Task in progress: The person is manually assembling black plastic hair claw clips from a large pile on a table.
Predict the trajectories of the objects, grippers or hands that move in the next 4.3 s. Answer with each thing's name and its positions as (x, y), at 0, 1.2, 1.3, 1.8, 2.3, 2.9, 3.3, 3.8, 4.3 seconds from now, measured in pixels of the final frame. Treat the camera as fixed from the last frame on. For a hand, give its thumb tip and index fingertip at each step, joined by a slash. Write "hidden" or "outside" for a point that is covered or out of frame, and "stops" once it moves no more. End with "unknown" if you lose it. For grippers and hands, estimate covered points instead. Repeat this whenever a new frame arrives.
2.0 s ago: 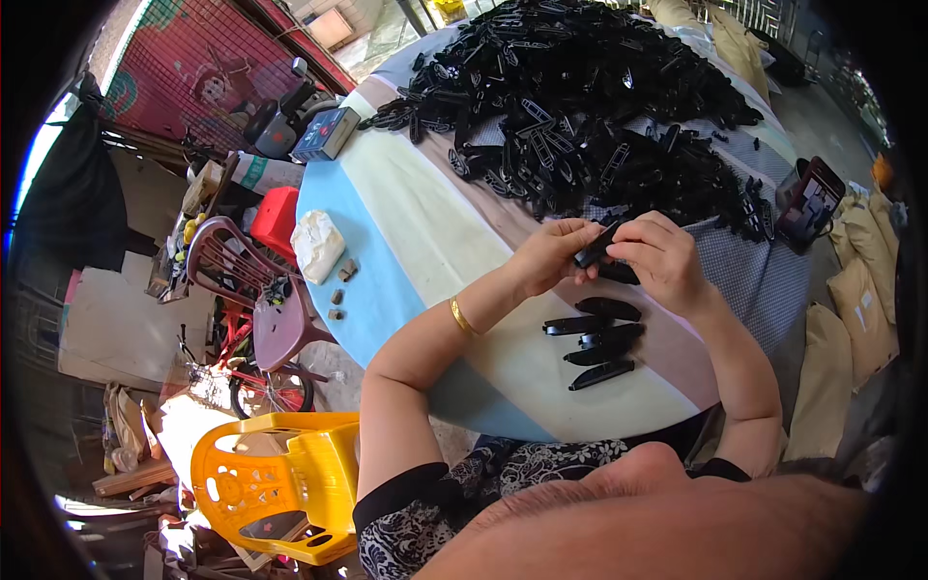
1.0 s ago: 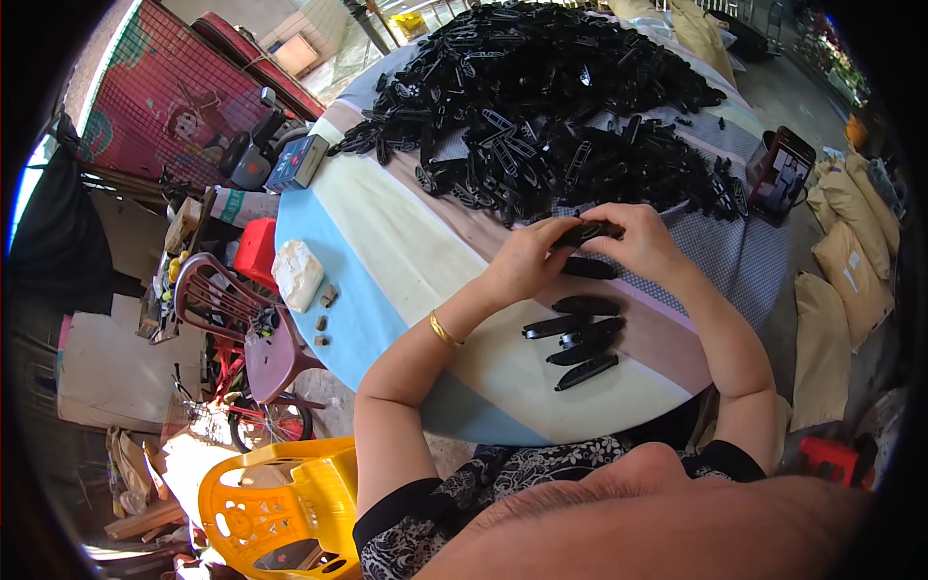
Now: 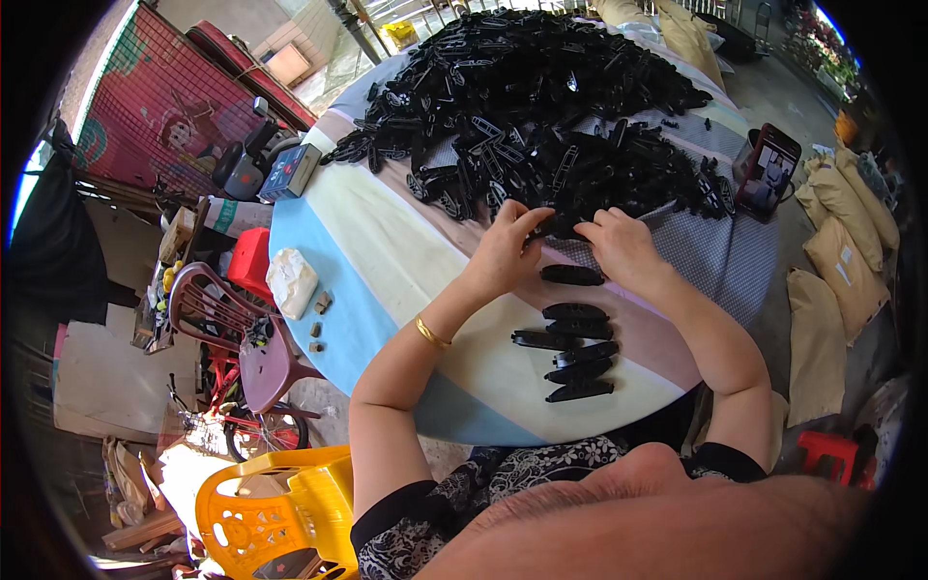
black plastic hair clip: (539, 228) (555, 244) (554, 244) (554, 228) (551, 256) (556, 256) (567, 249) (577, 297) (577, 297)
black plastic hair clip: hidden hidden hidden hidden hidden hidden hidden (502, 212) (482, 204)
left hand: (537, 243)/(546, 213) (563, 258)/(559, 240) (563, 257)/(558, 237) (544, 228)/(551, 211) (554, 235)/(564, 253) (556, 267)/(565, 254) (556, 266)/(563, 240) (523, 222)/(495, 203) (489, 215)/(479, 188)
right hand: (591, 244)/(587, 236) (570, 240)/(571, 228) (568, 237)/(570, 224) (574, 231)/(577, 225) (565, 256)/(570, 245) (569, 262)/(573, 251) (571, 262)/(565, 237) (598, 245)/(599, 219) (586, 221)/(585, 207)

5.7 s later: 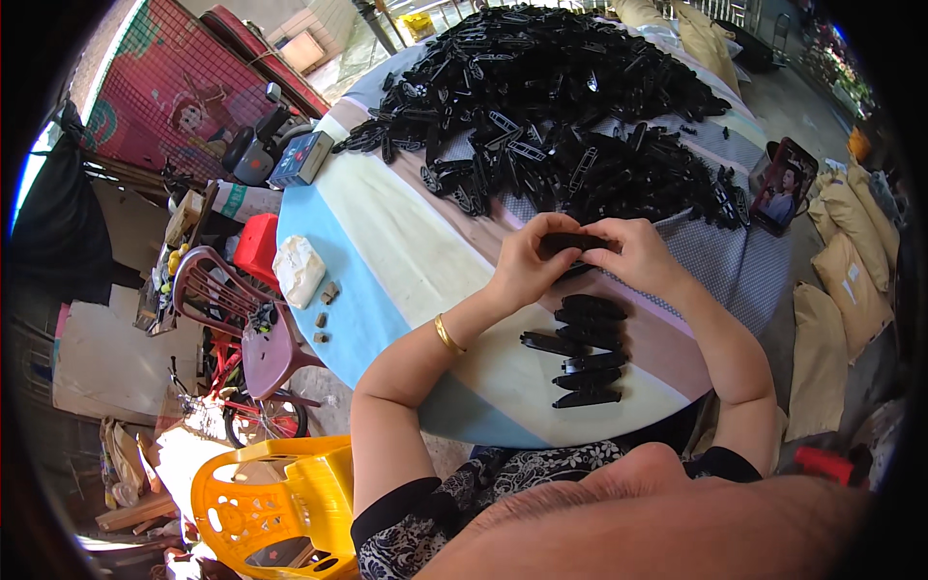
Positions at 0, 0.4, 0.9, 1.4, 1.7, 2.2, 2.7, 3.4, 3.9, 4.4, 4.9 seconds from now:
black plastic hair clip: (580, 242) (581, 268) (569, 319) stops
black plastic hair clip: hidden hidden (548, 229) (576, 238) (569, 235) (566, 254) (571, 242) (582, 295) (572, 301) stops
black plastic hair clip: hidden hidden hidden hidden hidden hidden hidden hidden (534, 190) (552, 243) (559, 240)
left hand: (572, 253)/(569, 221) (576, 277)/(576, 254) (556, 239)/(546, 217) (573, 245)/(574, 222) (572, 247)/(573, 221) (561, 229)/(576, 242) (565, 260)/(571, 237) (577, 291)/(576, 277) (528, 210)/(543, 196) (556, 254)/(563, 228) (572, 255)/(569, 231)
right hand: (585, 258)/(581, 232) (617, 216)/(616, 204) (618, 230)/(616, 213) (593, 234)/(601, 230) (596, 237)/(596, 232) (596, 252)/(586, 245) (583, 254)/(581, 231) (609, 220)/(604, 208) (590, 244)/(586, 238) (599, 216)/(604, 207) (588, 243)/(588, 236)

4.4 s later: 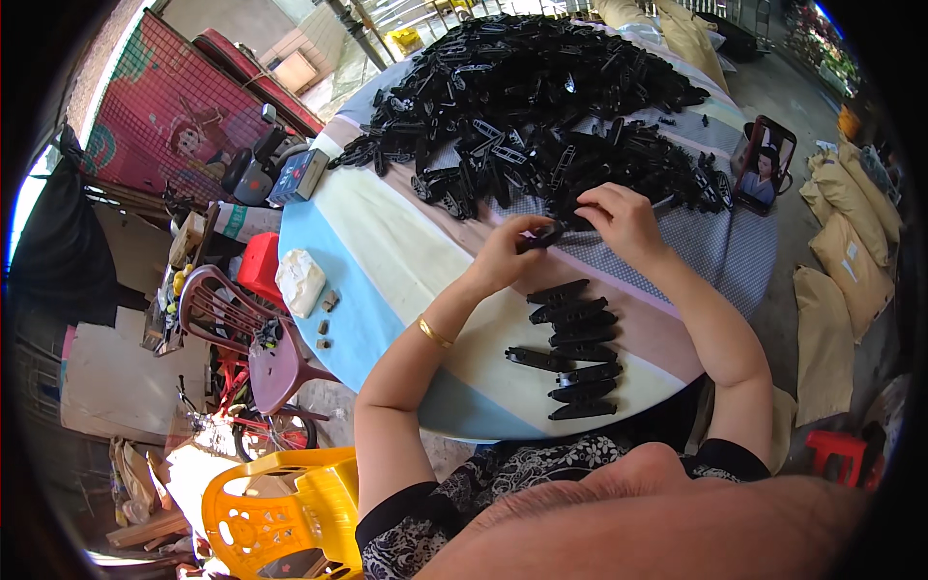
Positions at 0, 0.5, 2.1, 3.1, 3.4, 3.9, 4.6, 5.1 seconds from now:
black plastic hair clip: (538, 239) (542, 235) (564, 278) stops
black plastic hair clip: hidden hidden (494, 181) (511, 231) (509, 229) (525, 237) (508, 273) (508, 273)
black plastic hair clip: hidden hidden hidden hidden hidden hidden (508, 157) (544, 212)
left hand: (543, 251)/(548, 225) (557, 249)/(554, 227) (510, 190)/(487, 170) (555, 241)/(549, 220) (551, 236)/(547, 217) (545, 237)/(539, 219) (513, 184)/(523, 170) (533, 211)/(537, 198)
right hand: (581, 210)/(585, 201) (571, 236)/(569, 229) (586, 234)/(586, 224) (572, 235)/(571, 229) (569, 240)/(568, 227) (570, 234)/(572, 224) (582, 232)/(585, 223) (575, 220)/(574, 206)

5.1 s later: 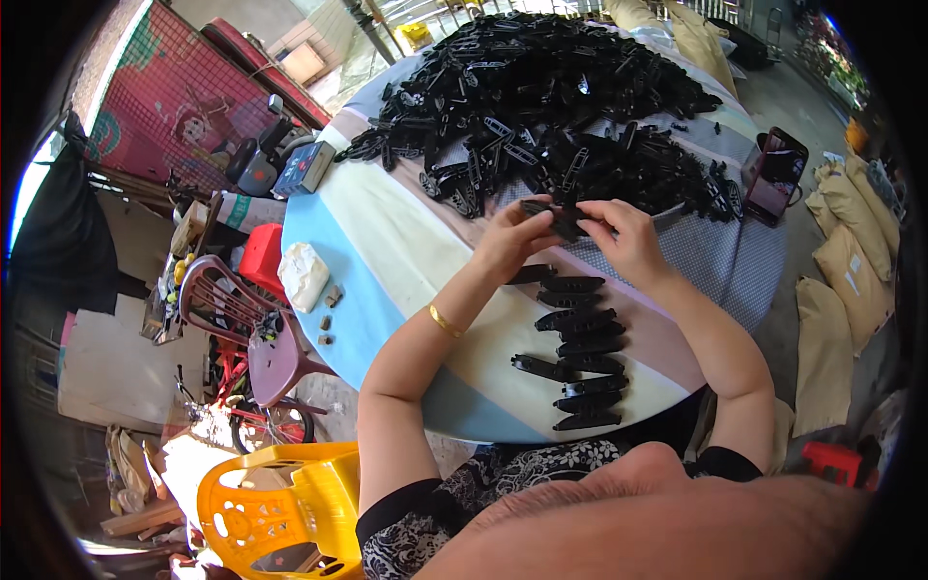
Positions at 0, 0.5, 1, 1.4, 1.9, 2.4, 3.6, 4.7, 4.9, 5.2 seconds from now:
black plastic hair clip: (555, 216) (548, 224) (546, 229) (512, 211) (510, 283) stops
black plastic hair clip: hidden hidden hidden hidden hidden (484, 191) (554, 222) (573, 240) (570, 241) (540, 254)
left hand: (541, 213)/(545, 200) (563, 236)/(562, 207) (565, 237)/(563, 209) (542, 223)/(522, 188) (494, 200)/(471, 192) (477, 203)/(472, 192) (557, 227)/(561, 211) (561, 261)/(568, 231) (558, 258)/(565, 230) (554, 259)/(550, 252)
right hand: (584, 224)/(583, 209) (583, 228)/(584, 219) (573, 246)/(571, 229) (583, 221)/(581, 208) (586, 243)/(590, 235) (582, 228)/(590, 216) (590, 225)/(588, 217) (577, 257)/(574, 227) (575, 256)/(574, 228) (609, 203)/(612, 191)

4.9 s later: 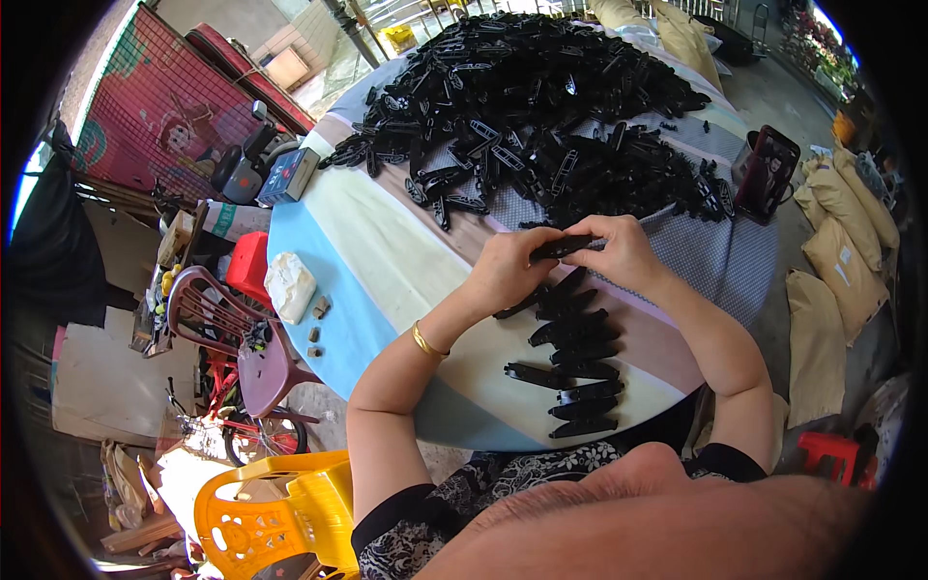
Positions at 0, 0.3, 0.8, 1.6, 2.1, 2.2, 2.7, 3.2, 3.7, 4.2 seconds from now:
black plastic hair clip: (566, 246) (535, 259) (543, 279) stops
black plastic hair clip: (465, 204) (465, 204) (478, 203) (556, 229) (559, 233) (556, 231) (511, 222) (504, 278) stops
black plastic hair clip: (441, 213) (441, 213) (441, 213) (441, 213) (441, 213) (441, 213) (441, 213) (439, 203) (553, 234) (553, 230)
left hand: (551, 262)/(557, 234) (547, 263)/(542, 256) (477, 210)/(479, 191) (551, 241)/(555, 215) (551, 236)/(551, 213) (556, 240)/(555, 214) (520, 245)/(511, 206) (455, 207)/(432, 202) (544, 229)/(556, 223) (555, 242)/(557, 218)
right hand: (568, 260)/(566, 231) (601, 204)/(605, 192) (595, 233)/(595, 224) (580, 231)/(580, 223) (572, 241)/(572, 228) (569, 245)/(567, 226) (583, 224)/(582, 209) (590, 228)/(588, 214) (581, 223)/(584, 217) (580, 236)/(578, 230)

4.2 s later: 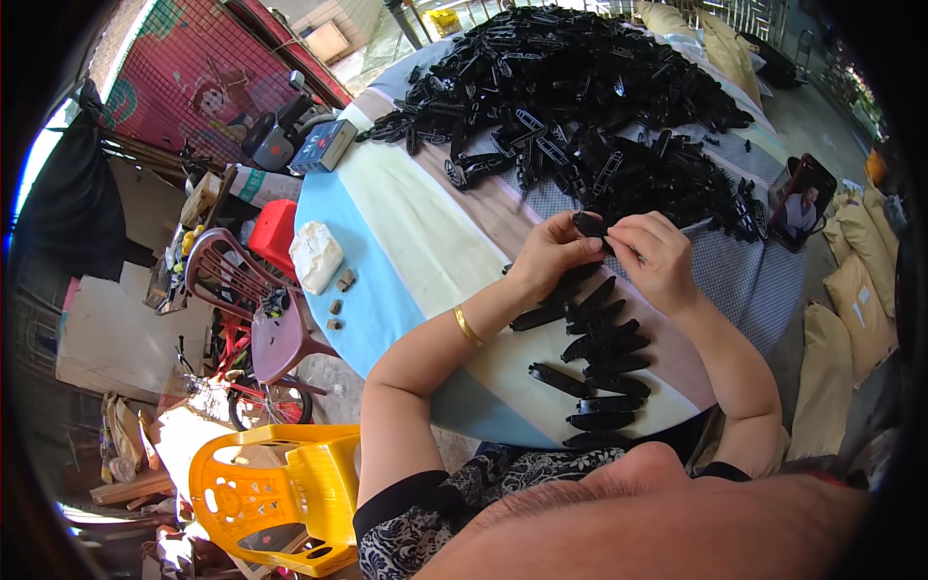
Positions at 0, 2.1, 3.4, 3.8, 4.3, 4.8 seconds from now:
black plastic hair clip: (594, 229) hidden hidden hidden (535, 258) (535, 258)
black plastic hair clip: hidden (593, 210) (587, 233) (574, 228) (552, 334) (552, 334)
black plastic hair clip: hidden (518, 185) (518, 185) (518, 185) (516, 186) (539, 198)
left hand: (591, 241)/(595, 218) (564, 212)/(572, 202) (588, 242)/(589, 221) (582, 252)/(580, 213) (527, 202)/(516, 178) (538, 212)/(539, 191)
right hand: (617, 239)/(617, 232) (618, 218)/(617, 208) (603, 249)/(603, 224) (605, 236)/(595, 222) (601, 249)/(584, 230) (615, 250)/(609, 230)

